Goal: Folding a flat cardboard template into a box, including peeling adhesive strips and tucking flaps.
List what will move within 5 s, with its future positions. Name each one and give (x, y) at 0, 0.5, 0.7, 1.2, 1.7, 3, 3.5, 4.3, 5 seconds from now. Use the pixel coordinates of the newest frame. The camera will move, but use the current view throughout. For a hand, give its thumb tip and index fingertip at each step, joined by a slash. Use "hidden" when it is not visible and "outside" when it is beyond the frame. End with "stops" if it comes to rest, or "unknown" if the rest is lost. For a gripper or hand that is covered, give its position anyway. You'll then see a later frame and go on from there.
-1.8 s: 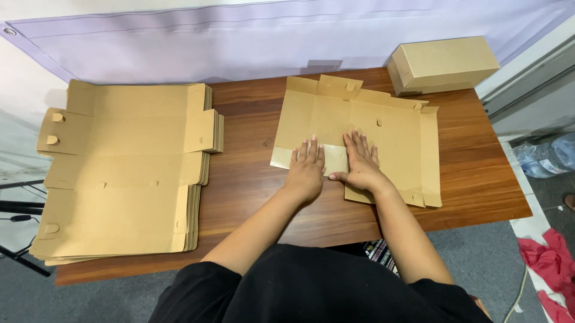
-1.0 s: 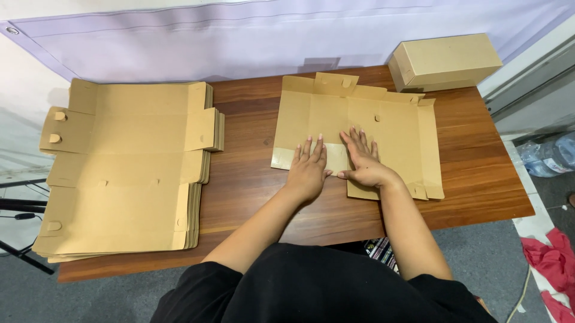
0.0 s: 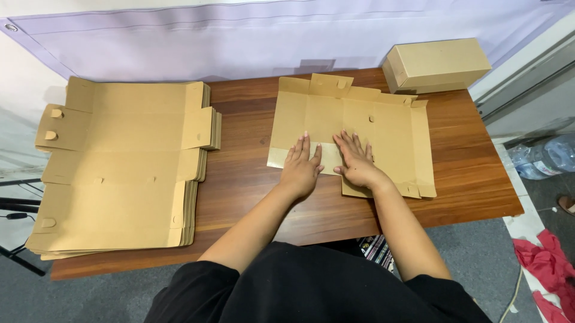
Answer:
brown cardboard box template: (351, 136) (338, 140) (333, 138) (315, 141) stops
left hand: (322, 165)/(319, 147) (309, 171)/(308, 151) (304, 170)/(304, 149) (289, 165)/(288, 149) (292, 174)/(306, 171) (311, 174)/(312, 154) (317, 177)/(312, 154) unknown
right hand: (335, 171)/(334, 137) (314, 179)/(322, 143) (312, 178)/(320, 146) (319, 215)/(320, 178) (325, 177)/(330, 173) (316, 180)/(331, 156) (324, 183)/(332, 153) (327, 183)/(326, 157) (330, 185)/(327, 161)

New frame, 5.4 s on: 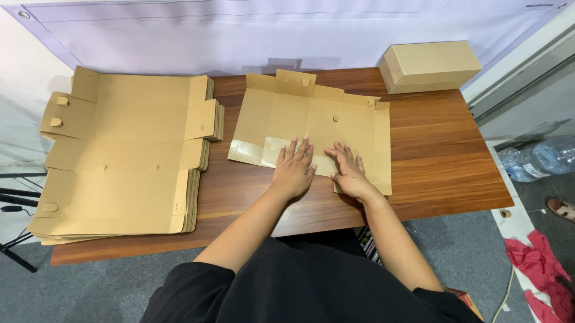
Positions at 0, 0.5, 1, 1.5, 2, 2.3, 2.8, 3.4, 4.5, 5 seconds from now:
left hand: (316, 166)/(312, 146) (314, 166)/(311, 146) (312, 166)/(311, 146) (313, 167)/(311, 146) (311, 167)/(311, 146) (312, 166)/(310, 145) (315, 166)/(312, 146) (314, 167)/(325, 156) (329, 178)/(342, 164) (339, 202)/(350, 183)
right hand: (331, 177)/(325, 152) (334, 178)/(328, 151) (332, 176)/(327, 152) (332, 177)/(326, 151) (335, 178)/(327, 151) (332, 177)/(327, 151) (322, 171)/(328, 147) (332, 202)/(338, 164) (362, 176)/(363, 170) (368, 178)/(368, 174)

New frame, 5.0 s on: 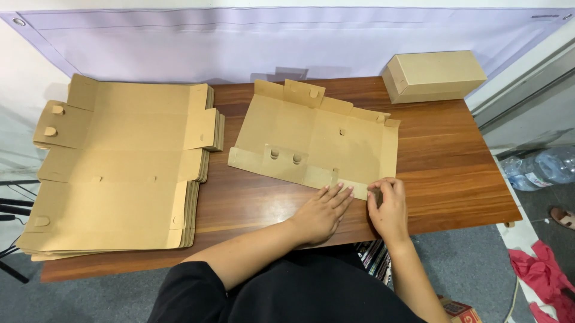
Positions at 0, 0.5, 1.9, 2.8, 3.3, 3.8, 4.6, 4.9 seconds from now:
left hand: (341, 218)/(352, 198) (350, 215)/(354, 189) (353, 211)/(356, 186) (357, 212)/(372, 192) (361, 213)/(376, 193) (362, 214)/(377, 194) (358, 215)/(367, 189) (350, 192)/(367, 179)
right hand: (371, 193)/(372, 188) (368, 205)/(360, 196) (367, 210)/(364, 195) (386, 189)/(390, 181) (384, 198)/(384, 195) (384, 212)/(383, 198) (379, 191)/(391, 187) (389, 167)/(397, 163)

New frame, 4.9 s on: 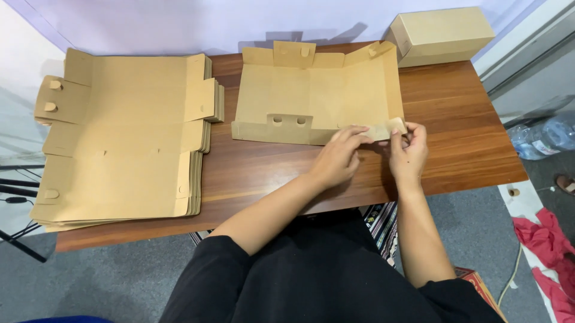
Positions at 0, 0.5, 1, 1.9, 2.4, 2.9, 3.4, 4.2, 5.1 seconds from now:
brown cardboard box template: (317, 97) (316, 94) (321, 86) (324, 74) (323, 78) (323, 77) (322, 78) (320, 75) (318, 72)
left hand: (354, 156)/(372, 141) (254, 147)/(240, 131) (265, 123)/(265, 122) (281, 107)/(280, 105) (281, 108)/(279, 108) (284, 108)/(279, 107) (275, 114)/(276, 109) (275, 106)/(277, 104) (278, 99)/(280, 98)
right hand: (393, 129)/(402, 125) (373, 122)/(418, 92) (298, 116)/(297, 115) (287, 112)/(286, 111) (284, 116)/(283, 116) (283, 117)/(282, 118) (286, 116)/(285, 116) (288, 111)/(287, 111) (291, 109)/(289, 109)

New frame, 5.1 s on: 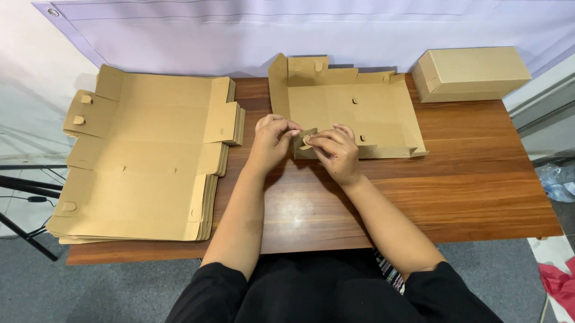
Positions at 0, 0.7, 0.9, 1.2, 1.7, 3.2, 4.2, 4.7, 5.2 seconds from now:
brown cardboard box template: (341, 109) (341, 107) (339, 109) (340, 108) (340, 108) (337, 108) (333, 107) (334, 96) (323, 99)
left hand: (299, 132)/(300, 131) (301, 141)/(303, 139) (303, 157)/(302, 143) (303, 161)/(301, 147) (300, 156)/(301, 151) (297, 157)/(298, 145) (289, 141)/(285, 138) (275, 124)/(268, 126) (288, 142)/(281, 140)
right hand: (310, 144)/(309, 145) (311, 144)/(309, 144) (308, 147)/(307, 127) (310, 148)/(311, 143) (308, 150)/(311, 147) (304, 148)/(305, 147) (331, 127)/(338, 114) (336, 123)/(351, 114) (315, 135)/(331, 112)

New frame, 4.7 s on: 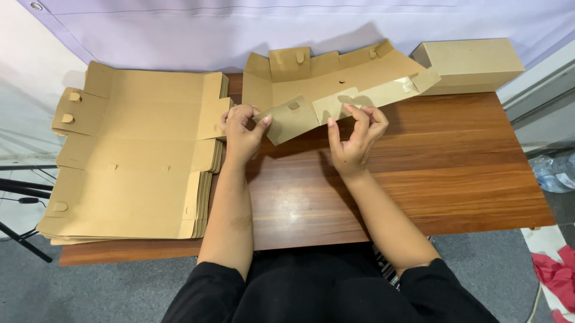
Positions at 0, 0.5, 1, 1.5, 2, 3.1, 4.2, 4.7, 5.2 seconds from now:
brown cardboard box template: (328, 90) (317, 93) (293, 94) (295, 95) (295, 95) (289, 95) stops
left hand: (269, 119)/(262, 121) (283, 137)/(276, 135) (290, 132)/(291, 118) (301, 130)/(301, 128) (298, 127)/(298, 124) (295, 129)/(295, 128) (295, 132)/(295, 132) (295, 137)/(294, 137) (298, 142)/(302, 140)
right hand: (331, 117)/(346, 107) (309, 130)/(326, 106) (295, 149)/(301, 147) (306, 138)/(306, 136) (303, 143)/(303, 147) (307, 142)/(304, 149) stops

